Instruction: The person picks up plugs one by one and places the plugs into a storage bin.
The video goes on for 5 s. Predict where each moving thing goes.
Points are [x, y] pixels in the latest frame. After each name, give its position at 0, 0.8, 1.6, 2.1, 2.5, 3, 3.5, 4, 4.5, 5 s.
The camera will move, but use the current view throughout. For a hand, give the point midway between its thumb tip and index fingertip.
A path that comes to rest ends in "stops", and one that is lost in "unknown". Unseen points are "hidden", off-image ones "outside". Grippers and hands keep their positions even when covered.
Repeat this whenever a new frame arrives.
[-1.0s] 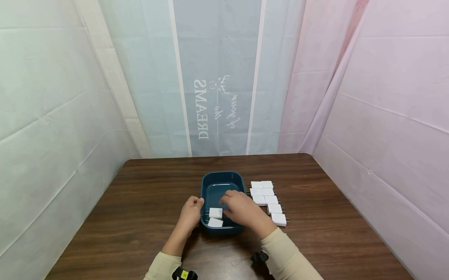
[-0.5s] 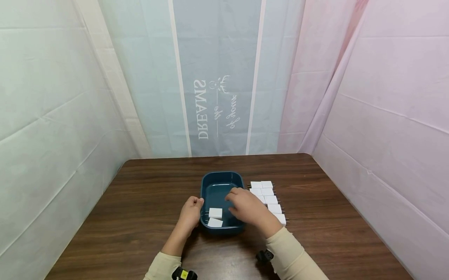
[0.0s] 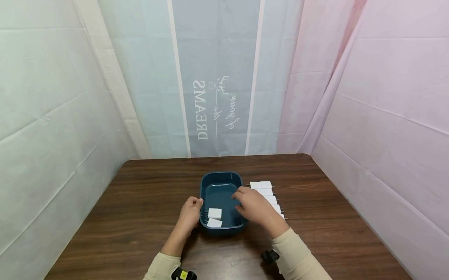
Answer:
right hand: [237, 205] [247, 200] [253, 200] [255, 200] [257, 201] stops

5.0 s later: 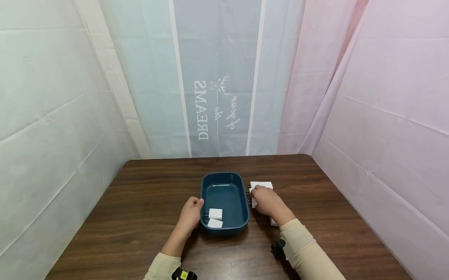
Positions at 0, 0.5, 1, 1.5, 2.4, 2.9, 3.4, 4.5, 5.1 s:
white plug: [255, 202] [255, 201] [256, 198] [257, 196] [250, 191] [242, 191] [235, 192] [226, 196] [221, 198]
right hand: [259, 203] [259, 203] [260, 199] [260, 198] [253, 192] [245, 193] [238, 193] [228, 198] [223, 199]

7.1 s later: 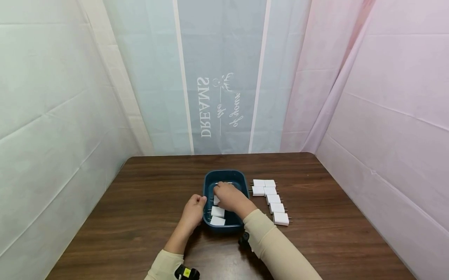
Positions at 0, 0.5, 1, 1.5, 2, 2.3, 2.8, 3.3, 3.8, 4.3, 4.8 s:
right hand: [218, 201] [217, 202] [216, 202] [216, 199] [215, 199] [217, 196] [222, 192] [232, 187] [244, 183] [251, 181] [260, 186]

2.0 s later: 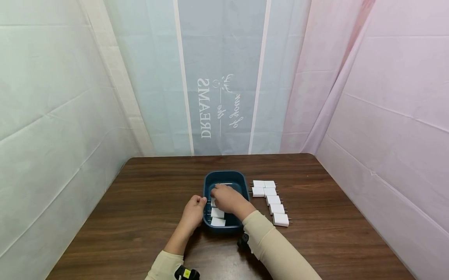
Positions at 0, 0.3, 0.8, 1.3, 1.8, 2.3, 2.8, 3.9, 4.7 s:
right hand: [215, 200] [217, 197] [223, 192] [232, 188] [244, 183] [251, 182] [260, 186] [262, 190] [261, 191]

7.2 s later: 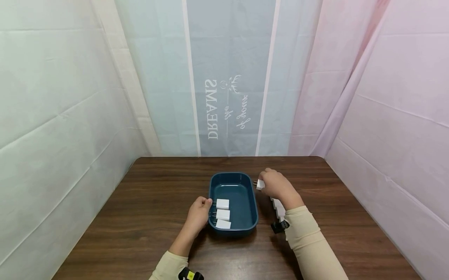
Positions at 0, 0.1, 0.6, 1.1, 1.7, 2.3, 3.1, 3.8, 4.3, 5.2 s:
white plug: [261, 185] [260, 184] [255, 183] [246, 184] [239, 186] [236, 187] [228, 182] [222, 184] [221, 187] [220, 191]
right hand: [265, 186] [265, 185] [260, 185] [251, 184] [242, 187] [240, 188] [232, 183] [226, 186] [225, 188] [224, 192]

